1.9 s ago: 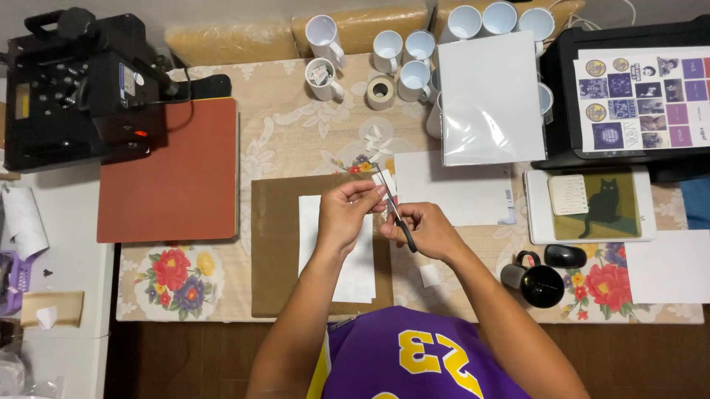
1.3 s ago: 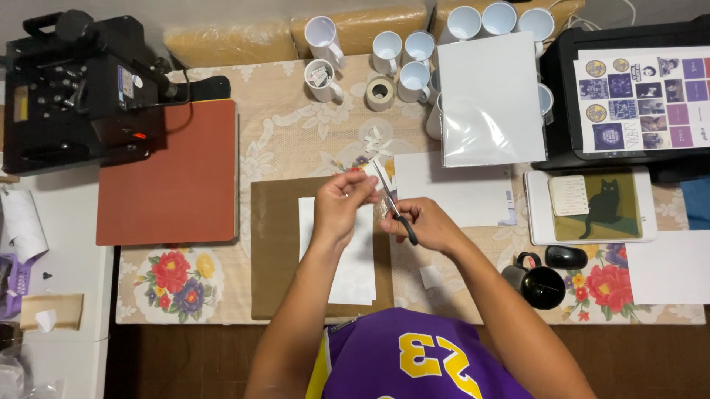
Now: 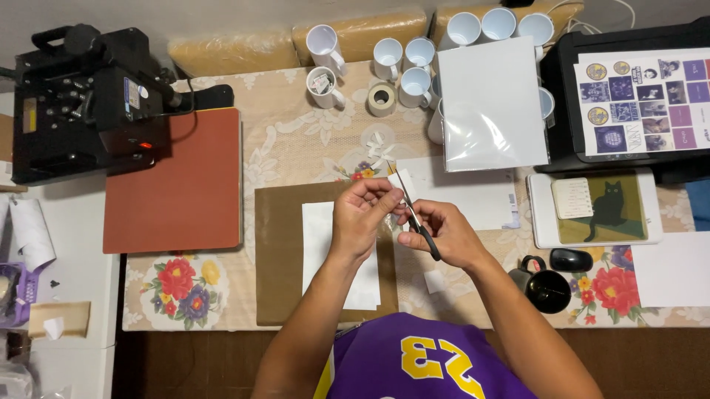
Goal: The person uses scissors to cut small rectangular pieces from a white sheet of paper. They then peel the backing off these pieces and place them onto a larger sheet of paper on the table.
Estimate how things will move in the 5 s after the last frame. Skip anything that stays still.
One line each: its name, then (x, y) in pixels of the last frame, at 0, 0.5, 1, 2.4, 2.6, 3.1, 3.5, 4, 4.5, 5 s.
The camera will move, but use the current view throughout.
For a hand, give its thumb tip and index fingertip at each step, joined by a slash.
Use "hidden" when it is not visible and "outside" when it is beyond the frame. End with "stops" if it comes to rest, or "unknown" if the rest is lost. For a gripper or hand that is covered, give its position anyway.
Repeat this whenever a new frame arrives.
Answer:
black-handled scissors: (413, 214) (417, 219) (414, 213) (432, 270) (432, 270) (401, 204) (406, 200) (415, 205) (412, 176) (421, 180)
small white adhesive paper piece: (399, 184) (399, 185) (399, 186) hidden hidden (364, 197) (376, 171) hidden hidden hidden
left hand: (397, 191)/(392, 184) (400, 194)/(395, 187) (400, 190)/(393, 184) (359, 183)/(354, 179) (361, 212)/(353, 202) (363, 204)/(362, 206) (370, 184)/(366, 178) (393, 187)/(387, 173) (400, 203)/(393, 193) (406, 205)/(404, 186)
right hand: (398, 240)/(402, 225) (399, 241)/(402, 227) (396, 238)/(403, 230) (430, 286)/(434, 263) (431, 287)/(433, 262) (403, 218)/(406, 197) (408, 216)/(410, 197) (421, 222)/(418, 197) (415, 186)/(418, 169) (425, 198)/(430, 174)

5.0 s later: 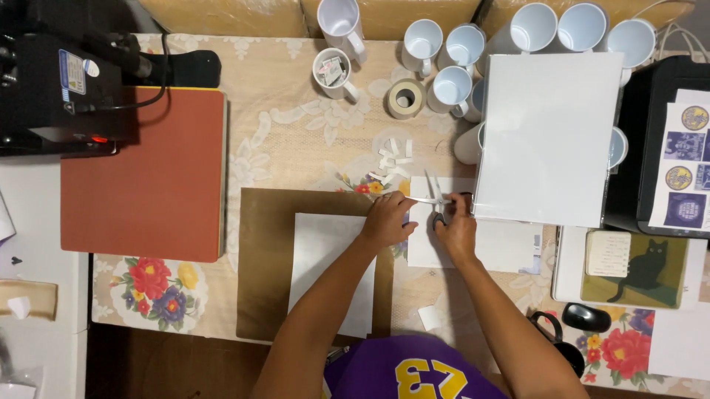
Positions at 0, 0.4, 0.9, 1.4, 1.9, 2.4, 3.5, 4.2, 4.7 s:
black-handled scissors: (437, 202) (431, 197) (419, 196) (434, 310) (434, 312) (462, 284) (474, 306) (438, 354) (439, 355)
small white adhesive paper piece: (430, 317) (430, 317) (430, 317) (434, 310) (438, 302) (442, 293) (415, 315) (407, 338) (411, 345)
left hand: (414, 224)/(416, 204) (406, 211)/(404, 204) (408, 208)/(402, 198) (401, 191)/(398, 187) (397, 200)/(400, 203) (379, 190)/(377, 191) (423, 317)/(420, 299) (414, 330)/(413, 312) (425, 339)/(420, 322)
right hand: (438, 224)/(449, 198) (426, 209)/(437, 193) (407, 210)/(424, 190) (428, 325)/(435, 300) (430, 325)/(435, 308) (436, 292)/(466, 280) (435, 314)/(477, 300) (409, 378)/(417, 353) (408, 376)/(416, 358)

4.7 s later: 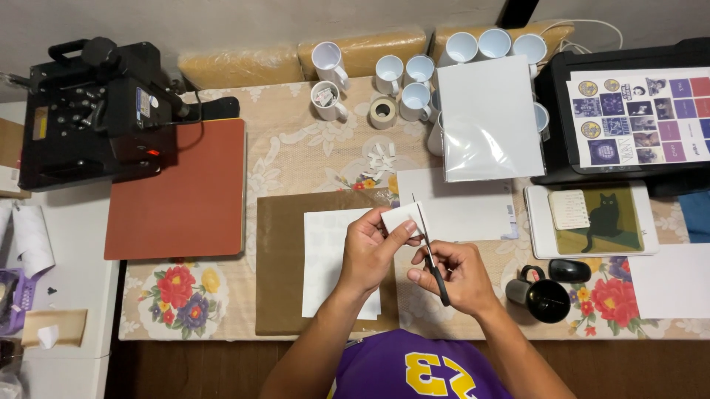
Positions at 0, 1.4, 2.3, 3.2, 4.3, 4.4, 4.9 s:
black-handled scissors: (432, 255) (387, 183) (388, 184) (383, 183) (376, 176) (373, 174) (377, 183)
small white adhesive paper piece: (403, 219) (365, 157) (371, 156) (364, 154) (362, 148) stops
left hand: (414, 224)/(410, 218) (368, 158)/(370, 154) (377, 157)/(376, 161) (369, 159)/(368, 159) (368, 153)/(362, 157) (362, 152)/(357, 154) (359, 154)/(359, 155)
right hand: (410, 275)/(415, 264) (372, 193)/(379, 198) (372, 196)/(381, 199) (365, 195)/(374, 201) (359, 188)/(369, 192) (359, 184)/(365, 189) (360, 193)/(371, 200)

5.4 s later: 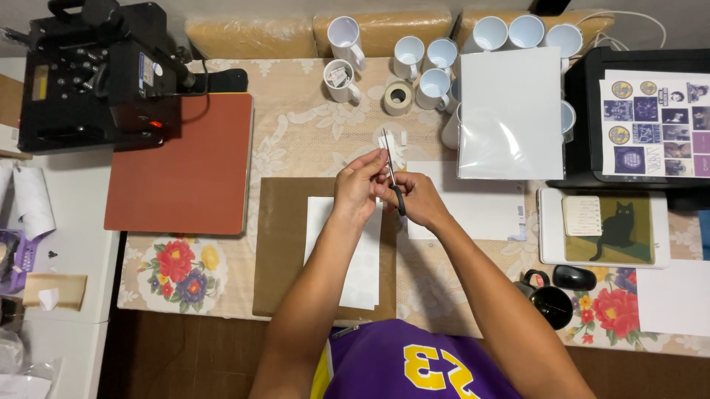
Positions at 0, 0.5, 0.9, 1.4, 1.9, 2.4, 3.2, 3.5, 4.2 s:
black-handled scissors: (394, 181) (393, 178) (393, 177) (388, 162) (422, 237) (459, 290) (460, 290) (458, 284) (455, 291)
small white adhesive paper piece: (385, 143) (384, 143) (383, 141) (360, 138) (367, 183) hidden hidden hidden hidden
tiny white adhesive strip: hidden hidden hidden hidden hidden hidden (362, 142) (356, 173) (365, 274)
left hand: (385, 149)/(383, 150) (387, 152)/(383, 152) (387, 151)/(383, 149) (364, 144)/(362, 144) (361, 176)/(358, 172) (368, 190)/(363, 172) (362, 151)/(362, 150) (356, 181)/(355, 181) (356, 285)/(355, 274)
right hand: (374, 187)/(381, 195) (373, 186)/(382, 194) (372, 187)/(383, 192) (373, 154)/(374, 177) (413, 250)/(418, 238) (443, 298)/(467, 284) (449, 309)/(466, 288) (437, 287)/(446, 269) (366, 283)/(378, 262)

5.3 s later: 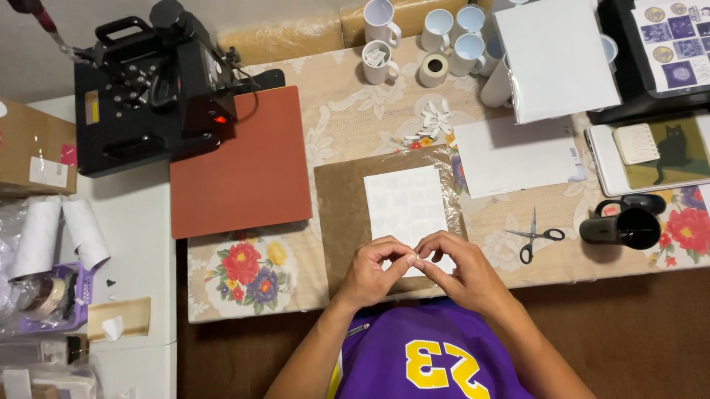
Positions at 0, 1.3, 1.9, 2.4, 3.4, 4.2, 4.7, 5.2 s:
tiny white adhesive strip: (415, 255) (454, 207) (431, 210) (459, 197) (474, 189) hidden hidden hidden
large white sheets with faint printed squares: (407, 218) (407, 218) (407, 218) (407, 222) (419, 200) (451, 214) (449, 213) (435, 215)
left hand: (414, 257)/(417, 258) (358, 86)/(363, 81) (388, 213)/(385, 212) (382, 228)/(368, 227) (398, 202)/(394, 198) (404, 208)/(393, 188) (409, 237)/(386, 208) (396, 243)/(372, 217)
right hand: (416, 267)/(421, 260) (462, 215)/(455, 209) (437, 218)/(434, 207) (434, 236)/(448, 204) (442, 205)/(471, 181) (497, 140)/(486, 110) (495, 141)/(492, 108) (480, 222)/(473, 189)

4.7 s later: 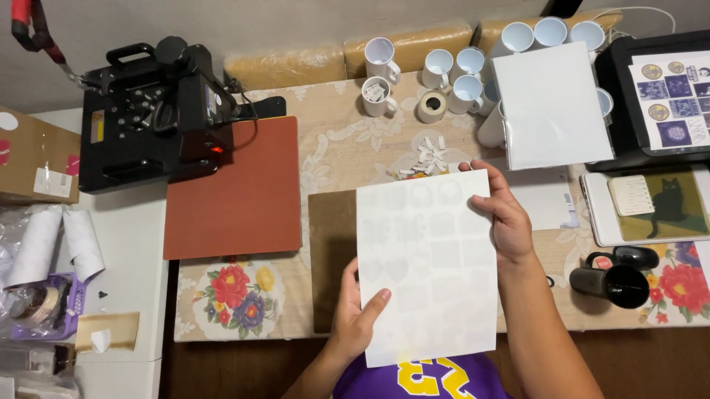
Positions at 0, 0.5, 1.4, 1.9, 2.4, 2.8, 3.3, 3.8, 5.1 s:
tiny white adhesive strip: hidden hidden hidden hidden (516, 254) (496, 249) (470, 244) (441, 237) (413, 222)
large white sheets with faint printed squares: (427, 267) (414, 266) (427, 255) (432, 261) (410, 239) (426, 296) (432, 300) (433, 295) (412, 263)
left hand: (385, 291)/(366, 256) (372, 294)/(353, 263) (383, 236)/(390, 218) (382, 232)/(390, 215) (383, 240)/(384, 238) (414, 266)/(422, 258) (418, 275)/(429, 265) (418, 277)/(426, 249) (396, 258)/(389, 251)
right hand: (476, 201)/(475, 167) (456, 281)/(454, 243) (469, 275)/(472, 240) (473, 273)/(475, 237) (520, 267)/(546, 232) (455, 265)/(434, 231) (455, 249)/(430, 225) (452, 232)/(428, 218) (432, 241)/(428, 238)

